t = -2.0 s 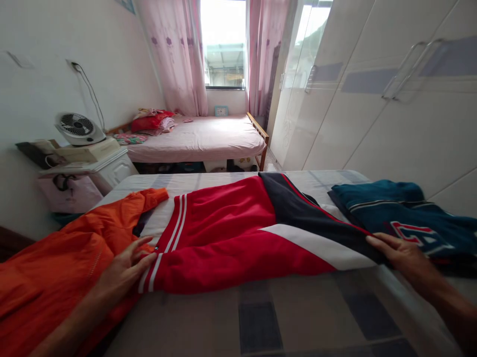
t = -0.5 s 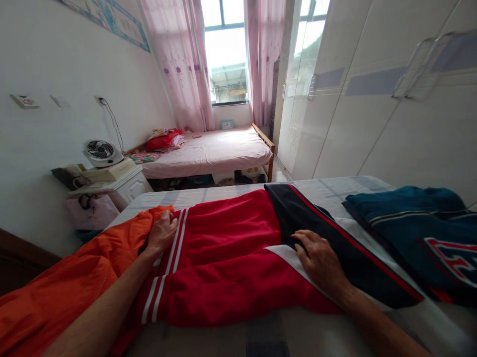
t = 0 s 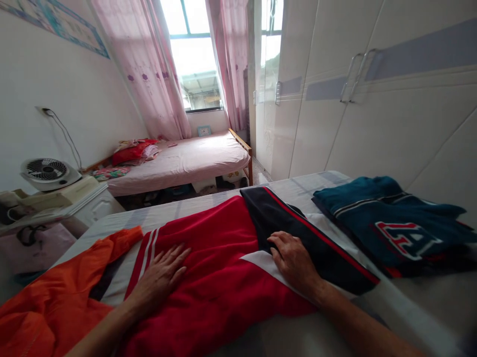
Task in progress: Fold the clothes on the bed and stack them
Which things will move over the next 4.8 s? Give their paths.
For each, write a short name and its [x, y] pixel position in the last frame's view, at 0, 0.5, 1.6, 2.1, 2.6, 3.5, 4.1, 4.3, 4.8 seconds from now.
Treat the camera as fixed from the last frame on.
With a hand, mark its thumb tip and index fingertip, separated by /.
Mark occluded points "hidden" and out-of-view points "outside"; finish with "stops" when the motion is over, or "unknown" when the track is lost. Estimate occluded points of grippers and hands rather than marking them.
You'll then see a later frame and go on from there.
red, navy and white track jacket: [238, 263] [238, 259] [237, 270] [226, 276] [232, 278] [228, 313] [232, 347] [232, 347] [227, 281]
left hand: [181, 263]/[187, 247] [246, 193]/[241, 191] [191, 249]/[196, 233] [226, 274]/[230, 271] [135, 327]/[122, 298] outside/[118, 337] outside [207, 338]/[224, 303] [270, 355]/[280, 311]
right hand: [273, 249]/[266, 242] [274, 250]/[266, 242] [276, 252]/[267, 244] [321, 263]/[313, 251] [345, 264]/[337, 260] [398, 280]/[358, 259] [393, 296]/[356, 271] [316, 223]/[306, 213] [280, 199]/[283, 199]

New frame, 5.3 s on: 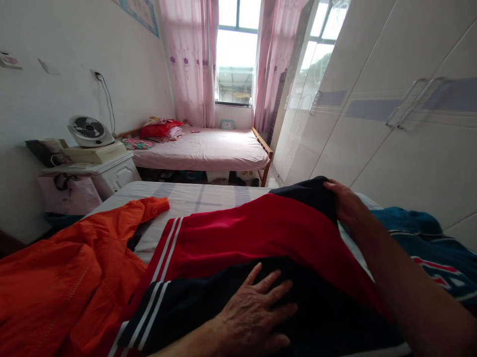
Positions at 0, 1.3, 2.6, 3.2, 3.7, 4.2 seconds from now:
red, navy and white track jacket: [253, 258] [267, 289] [252, 273] [264, 308] [279, 332] [323, 311]
right hand: [320, 188]/[313, 186] [306, 208]/[307, 205] [293, 197]/[294, 198] [357, 263]/[351, 254] [344, 248]/[334, 239] [355, 255]/[341, 248]

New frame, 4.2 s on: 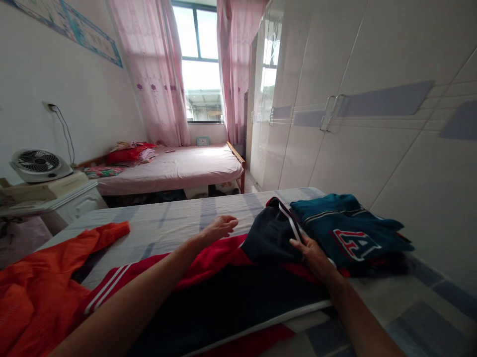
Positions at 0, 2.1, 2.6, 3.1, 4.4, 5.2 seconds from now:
red, navy and white track jacket: [231, 283] [209, 292] [200, 307] [205, 299] [207, 299] [196, 300]
left hand: [241, 222]/[241, 224] [221, 277]/[220, 271] [182, 274]/[193, 263] [171, 305]/[176, 308] [140, 351]/[149, 325] [236, 298]/[241, 275]
right hand: [290, 238]/[283, 235] [287, 219]/[282, 216] [274, 237]/[266, 231] [272, 230]/[276, 238] [253, 249]/[248, 236] [345, 287]/[346, 276]

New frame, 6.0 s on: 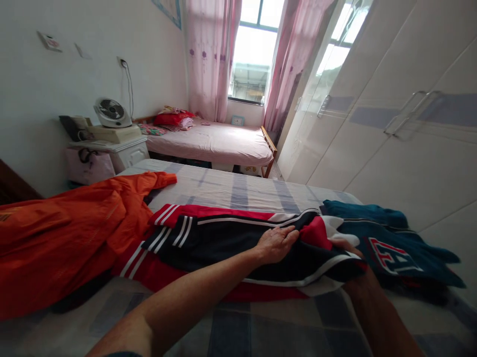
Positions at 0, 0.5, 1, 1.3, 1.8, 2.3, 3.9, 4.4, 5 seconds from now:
red, navy and white track jacket: [238, 246] [199, 252] [197, 253] [205, 244] [250, 234] [247, 236] [318, 187] [392, 222] [327, 196]
left hand: [298, 231]/[297, 228] [135, 236]/[154, 230] [144, 273]/[145, 263] [163, 239]/[166, 233] [220, 197]/[221, 195] [235, 249]/[242, 231] unknown
right hand: [324, 241]/[325, 241] [161, 234]/[158, 210] unknown

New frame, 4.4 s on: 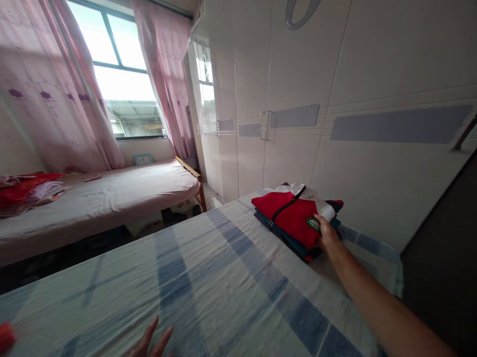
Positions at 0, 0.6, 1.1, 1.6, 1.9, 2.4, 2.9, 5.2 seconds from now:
right hand: [310, 214]/[310, 212] [273, 223]/[273, 207] [238, 271]/[233, 260] [235, 274]/[231, 264] [234, 274]/[229, 262] [236, 275]/[228, 265] [244, 249]/[238, 246] unknown

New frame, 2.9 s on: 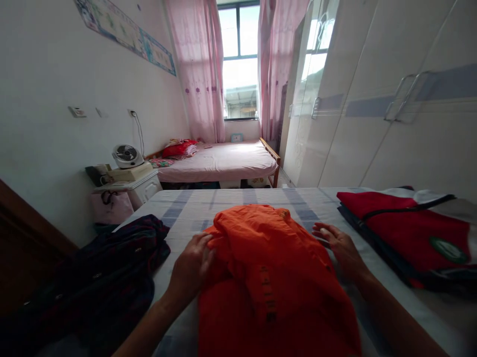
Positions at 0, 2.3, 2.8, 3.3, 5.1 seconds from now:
orange jacket: [272, 278] [338, 239] [268, 264] [239, 265] hidden
left hand: [216, 248]/[218, 239] [312, 226]/[295, 168] [214, 218]/[219, 218] [205, 234]/[210, 248] [206, 242]/[207, 233]

